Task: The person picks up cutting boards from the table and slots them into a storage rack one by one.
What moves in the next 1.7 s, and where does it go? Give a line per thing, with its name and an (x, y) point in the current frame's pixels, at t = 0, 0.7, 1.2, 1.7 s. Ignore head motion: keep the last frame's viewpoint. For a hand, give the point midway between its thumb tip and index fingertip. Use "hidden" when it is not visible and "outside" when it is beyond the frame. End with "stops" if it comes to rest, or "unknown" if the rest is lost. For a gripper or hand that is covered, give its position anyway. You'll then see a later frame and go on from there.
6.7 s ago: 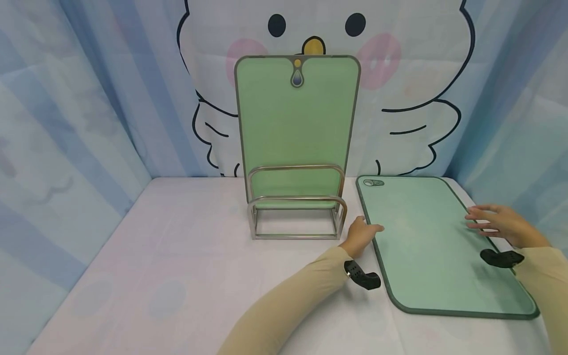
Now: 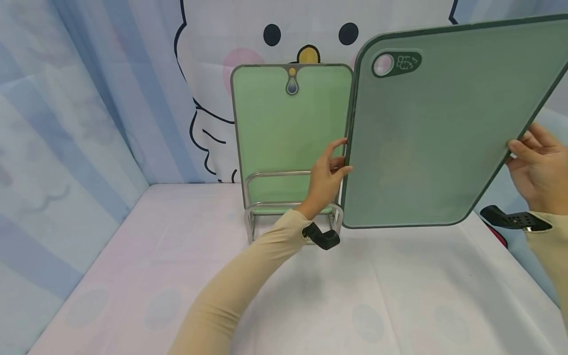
dark-rimmed green cutting board: (437, 136) (412, 133) (387, 136) hidden
left hand: (351, 153) (330, 150) (310, 149) unknown
right hand: (508, 128) (478, 132) (455, 136) unknown

